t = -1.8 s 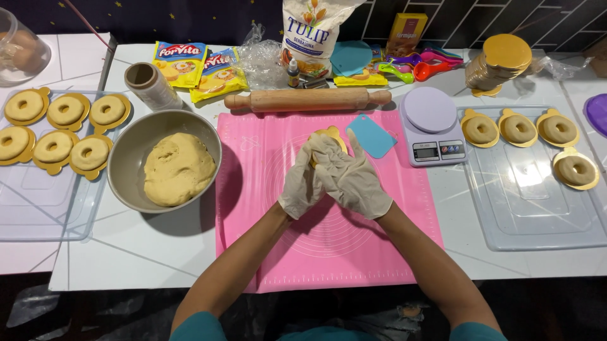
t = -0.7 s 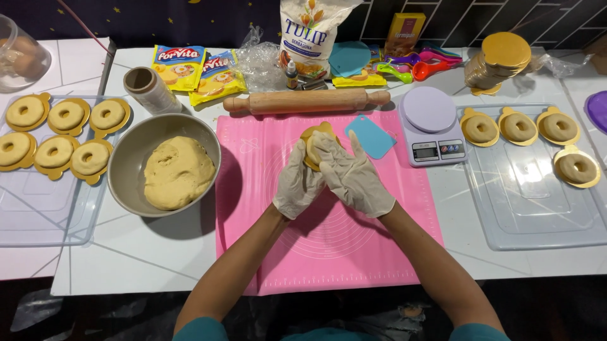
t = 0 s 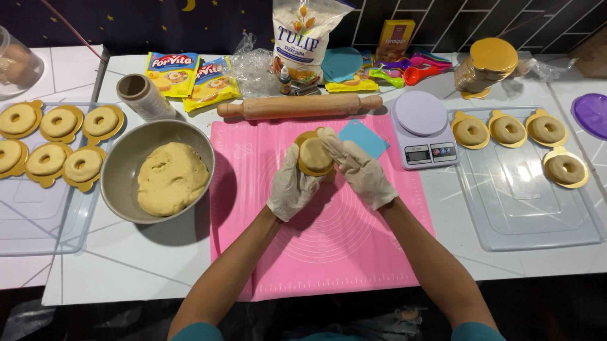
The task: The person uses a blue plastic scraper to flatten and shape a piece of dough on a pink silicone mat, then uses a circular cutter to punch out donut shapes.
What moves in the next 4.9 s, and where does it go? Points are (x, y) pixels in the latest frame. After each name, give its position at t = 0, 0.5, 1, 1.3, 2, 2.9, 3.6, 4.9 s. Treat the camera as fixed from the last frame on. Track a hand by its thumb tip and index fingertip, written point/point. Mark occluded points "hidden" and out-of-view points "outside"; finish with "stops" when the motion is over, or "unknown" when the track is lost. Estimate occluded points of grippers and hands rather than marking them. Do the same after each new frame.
left hand: (294, 143)/(315, 138) (296, 146)/(317, 140) (300, 147)/(316, 142) (307, 153)/(320, 149) (305, 153)/(323, 147) (303, 146)/(324, 145) (295, 143)/(316, 135) (300, 146)/(320, 139)
right hand: (345, 152)/(323, 138) (331, 171)/(318, 145) (323, 173)/(312, 150) (314, 172)/(299, 152) (338, 156)/(328, 130) (334, 157)/(322, 134) (322, 165)/(309, 142) (328, 162)/(319, 138)

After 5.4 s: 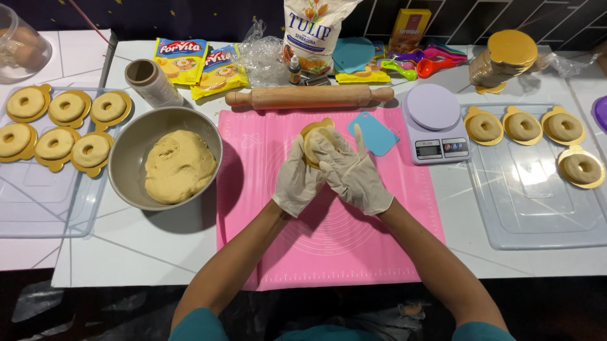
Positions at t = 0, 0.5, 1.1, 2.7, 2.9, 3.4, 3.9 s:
right hand: (354, 142)/(333, 126) (348, 148)/(337, 126) (328, 157)/(316, 133) (324, 169)/(313, 148) (335, 162)/(325, 140) (331, 158)/(320, 134) (361, 131)/(330, 123)

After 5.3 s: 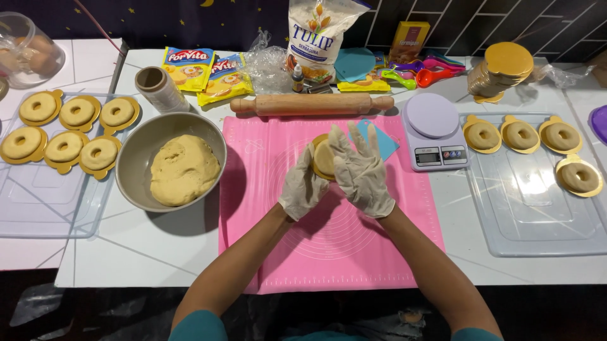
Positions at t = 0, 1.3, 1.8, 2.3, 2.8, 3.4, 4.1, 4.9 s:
dough round on gold cardboard base: (328, 157) (324, 157) (318, 167) (294, 149) (287, 149) (289, 150) (290, 150) (295, 150)
small metal circular cutter: (322, 88) (322, 88) (322, 88) (322, 88) (317, 87) (310, 86) (297, 134) (302, 147)
left hand: (306, 144)/(326, 143) (296, 145)/(324, 141) (298, 139)/(325, 137) (265, 129)/(291, 112) (259, 129)/(286, 115) (262, 129)/(289, 117) (264, 131)/(290, 120) (273, 131)/(304, 120)
right hand: (333, 164)/(325, 139) (314, 182)/(298, 159) (321, 169)/(311, 150) (341, 108)/(345, 94) (310, 85)/(335, 87) (299, 94)/(329, 89) (297, 134)/(295, 122) (295, 152)/(303, 139)

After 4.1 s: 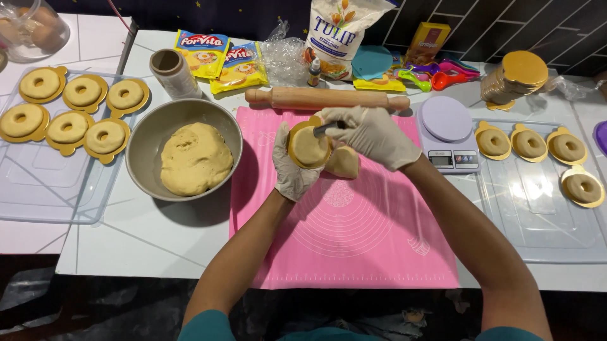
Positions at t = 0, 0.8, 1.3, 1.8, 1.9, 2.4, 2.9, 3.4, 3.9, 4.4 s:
dough round on gold cardboard base: (309, 145) (315, 145) (314, 146) (314, 146) (314, 145) (312, 145) (312, 146) (316, 147) (289, 132) (291, 133)
small metal circular cutter: (324, 129) (325, 143) (321, 143) (321, 143) (321, 142) (320, 141) (328, 141) (335, 134) (339, 111) (329, 111)
left hand: (284, 125)/(311, 114) (294, 124)/(326, 115) (290, 126)/(323, 112) (289, 128)/(318, 114) (292, 129)/(317, 113) (285, 127)/(315, 112) (285, 126)/(318, 115) (289, 124)/(327, 116) (258, 118)/(285, 102) (260, 117)/(286, 102)
right hand: (324, 129)/(322, 117) (317, 148)/(324, 135) (314, 151)/(329, 145) (318, 150)/(331, 147) (322, 150)/(326, 142) (317, 149)/(327, 142) (313, 151)/(324, 138) (321, 129)/(325, 132) (326, 115)/(331, 110) (317, 117)/(325, 108)

